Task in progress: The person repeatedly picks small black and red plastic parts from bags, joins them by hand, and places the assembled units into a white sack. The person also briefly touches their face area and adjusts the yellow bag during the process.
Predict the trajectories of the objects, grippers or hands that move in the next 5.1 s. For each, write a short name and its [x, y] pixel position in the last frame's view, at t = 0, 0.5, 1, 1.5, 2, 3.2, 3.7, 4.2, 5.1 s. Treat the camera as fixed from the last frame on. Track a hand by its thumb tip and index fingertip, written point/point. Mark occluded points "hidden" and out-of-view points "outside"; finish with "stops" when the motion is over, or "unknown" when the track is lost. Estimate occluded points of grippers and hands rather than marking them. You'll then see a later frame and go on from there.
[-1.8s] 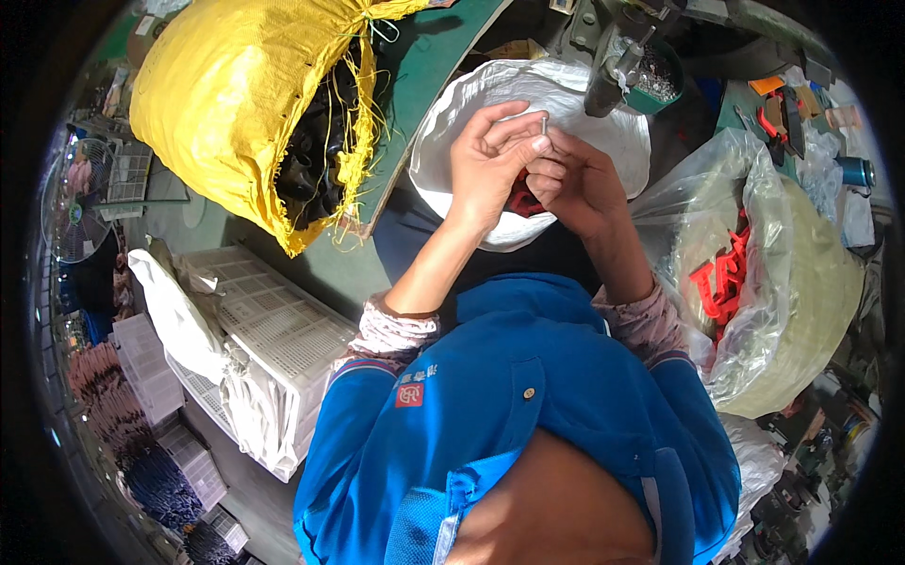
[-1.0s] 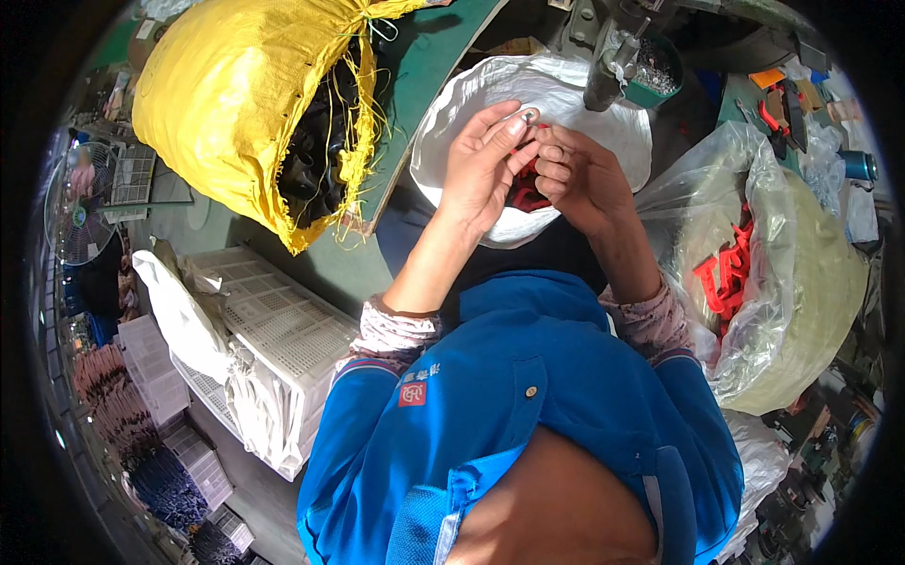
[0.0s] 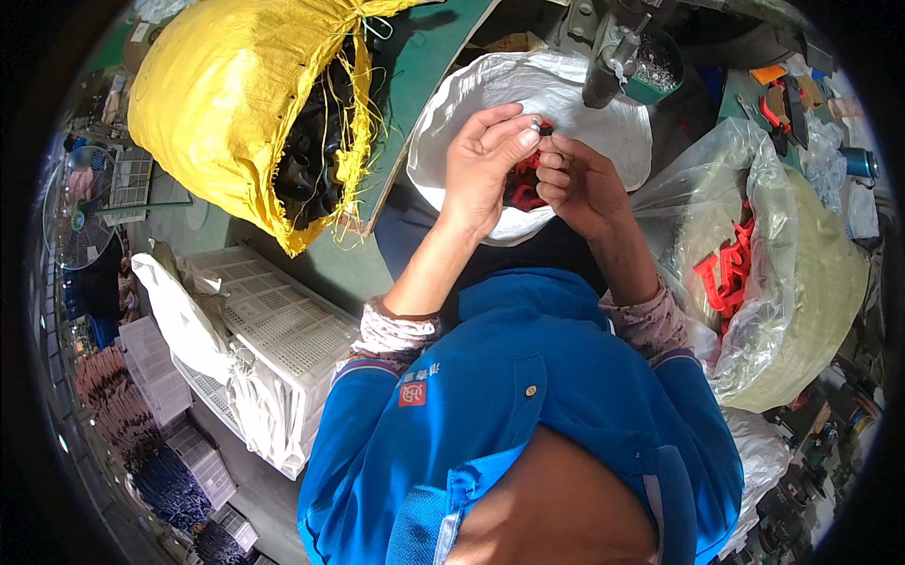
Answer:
small metal rivet: [536, 127] [547, 139] [547, 139] [547, 139] [543, 149] hidden hidden hidden hidden
left hand: [527, 133]/[519, 110] [546, 150]/[528, 111] [549, 154]/[530, 113] [543, 153]/[534, 112] [537, 155]/[531, 113] [455, 182]/[450, 166] [428, 137]/[445, 127] outside/[515, 346] unknown
right hand: [563, 139]/[547, 145] [562, 138]/[549, 142] [563, 143]/[549, 142] [552, 153]/[545, 147] [553, 158]/[550, 146] [798, 127]/[792, 126] [789, 149]/[764, 147] unknown

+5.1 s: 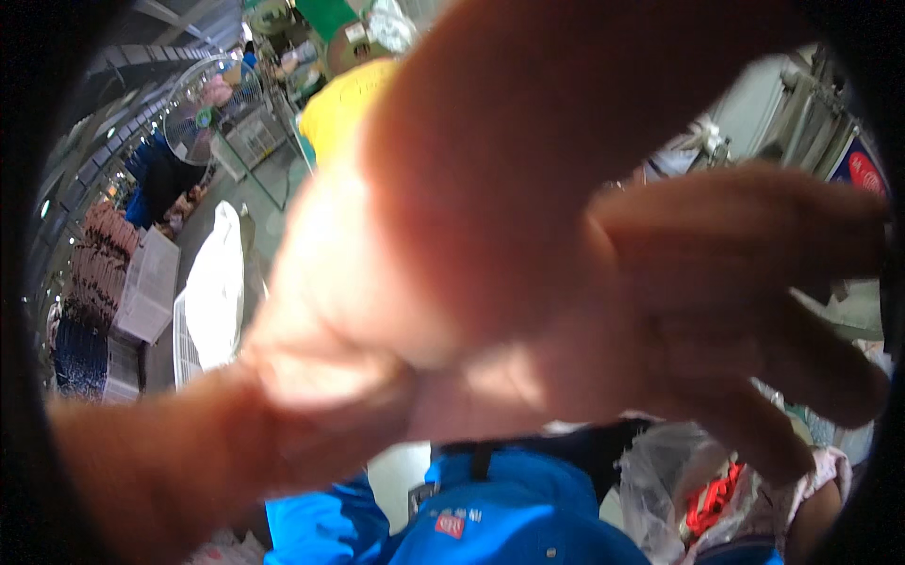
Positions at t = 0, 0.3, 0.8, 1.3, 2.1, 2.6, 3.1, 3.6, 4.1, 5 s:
black plastic part: hidden hidden hidden [588, 331] [673, 322] [689, 304] [692, 297] hidden hidden hidden
red plastic part: hidden hidden hidden [721, 460] [707, 343] [722, 320] [721, 324] [617, 374] hidden hidden
left hand: outside/[705, 433] [468, 278]/[493, 254] [411, 282]/[430, 264] [582, 335]/[588, 308] [677, 313]/[686, 306] [691, 268]/[695, 294] [597, 251]/[609, 263] [628, 272]/[627, 262] [613, 272]/[609, 250] [466, 332]/[472, 316]
right hand: [663, 126]/[670, 103] [797, 417]/[816, 384] [678, 471]/[683, 461] [706, 471]/[715, 460] [703, 351]/[708, 340] [716, 331]/[717, 335] [715, 322]/[713, 330] [614, 411]/[624, 381] [613, 457]/[627, 432] [657, 425]/[646, 437]

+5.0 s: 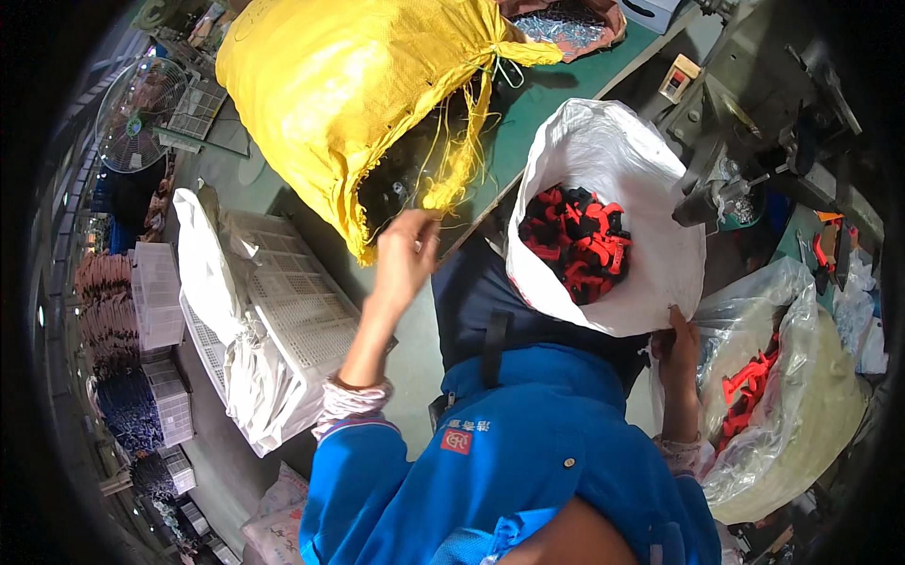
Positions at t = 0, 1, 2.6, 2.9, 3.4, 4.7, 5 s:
yellow woven sack: [361, 96] [360, 116] [365, 100] [361, 91] [362, 91] [365, 119] [363, 124]
left hand: [432, 230]/[434, 210] [360, 244]/[349, 234] [331, 269]/[312, 254] [412, 184]/[401, 161] [522, 166]/[523, 166] [480, 265]/[479, 262] [509, 297]/[511, 287]
right hand: [678, 307]/[666, 319] [476, 197]/[464, 184] [470, 82]/[472, 91] [525, 100]/[517, 111] [531, 107]/[516, 116] [524, 190]/[512, 203] [495, 169]/[499, 174]

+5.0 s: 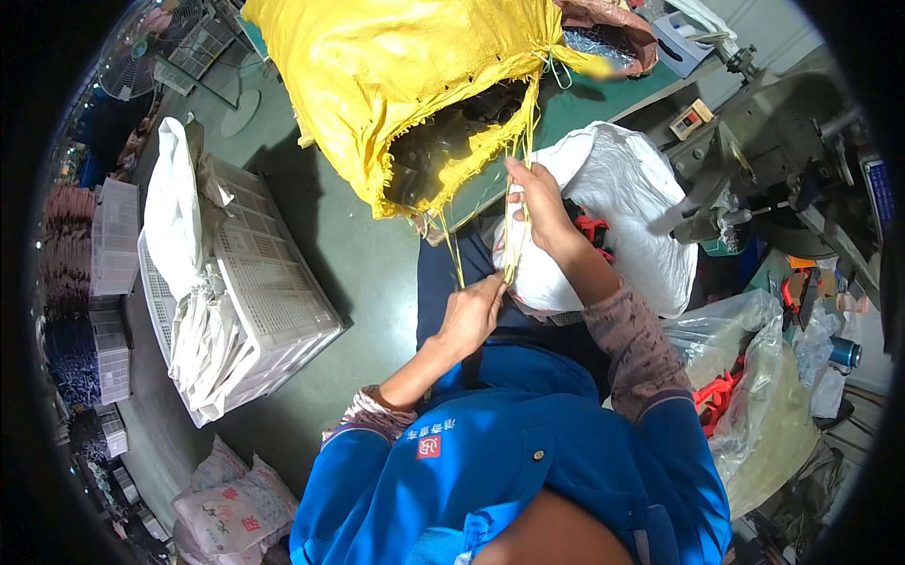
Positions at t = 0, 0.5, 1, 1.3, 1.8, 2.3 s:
yellow woven sack: [403, 82] [403, 79] [404, 66] stops
left hand: [504, 287]/[506, 278] [490, 282]/[495, 273] [550, 326]/[563, 308] [515, 310]/[525, 291] [474, 172]/[482, 168] [531, 168]/[544, 186]
right hand: [515, 160]/[512, 167] [563, 196]/[553, 206] [502, 150]/[516, 155] [522, 148]/[521, 149] [560, 206]/[549, 221] [552, 199]/[558, 195]

